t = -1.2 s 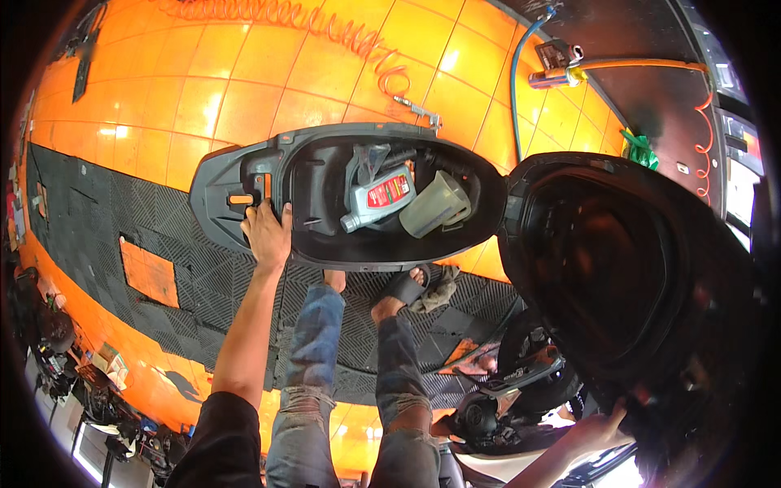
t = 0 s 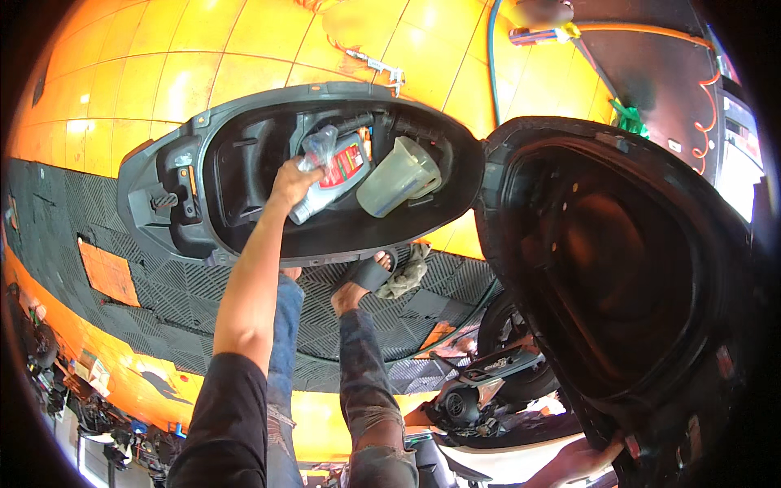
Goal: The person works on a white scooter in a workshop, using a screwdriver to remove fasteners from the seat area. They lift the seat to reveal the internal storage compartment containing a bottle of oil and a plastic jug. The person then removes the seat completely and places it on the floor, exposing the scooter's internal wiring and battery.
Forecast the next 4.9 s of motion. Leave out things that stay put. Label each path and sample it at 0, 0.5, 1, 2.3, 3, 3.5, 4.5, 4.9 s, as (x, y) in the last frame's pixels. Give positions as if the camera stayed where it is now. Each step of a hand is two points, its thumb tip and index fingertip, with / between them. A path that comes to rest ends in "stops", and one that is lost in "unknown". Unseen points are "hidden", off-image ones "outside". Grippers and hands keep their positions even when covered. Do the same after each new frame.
black scooter seat: (616, 278) (637, 312) (282, 268) (325, 162) (312, 180) stops
gray oil bottle with red label: (336, 174) (251, 307) (190, 374) (190, 389) (215, 406) outside (443, 461) (444, 458)
small clear plastic bag: (317, 148) (204, 303) (168, 382) (167, 386) (192, 398) outside (412, 461) (418, 454)
left hand: (329, 174)/(312, 167) (233, 322)/(229, 304) (188, 384)/(180, 365) (183, 399)/(168, 376) (193, 407)/(174, 374) outside/(362, 480) (533, 478)/(553, 470) (532, 478)/(553, 470)
right hand: (614, 441)/(622, 428) (600, 394)/(596, 382) (294, 383)/(316, 387) (294, 238)/(286, 195) (283, 333)/(313, 271) (331, 484)/(372, 468) (436, 449)/(429, 452) (415, 441)/(409, 442)

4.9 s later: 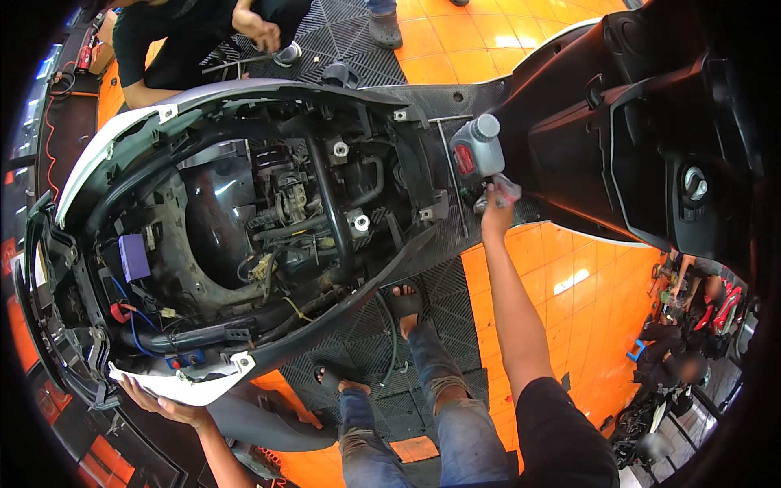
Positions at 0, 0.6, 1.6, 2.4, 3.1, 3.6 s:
left hand: (161, 399)/(130, 377) (165, 401)/(135, 377) (193, 409)/(162, 389) (154, 402)/(140, 381) (152, 387)/(148, 366) (153, 387)/(151, 367)
right hand: (485, 186)/(502, 182) (457, 260)/(463, 249) (366, 251)/(385, 268) (366, 249)/(390, 264) (372, 251)/(397, 264) (373, 250)/(396, 264)

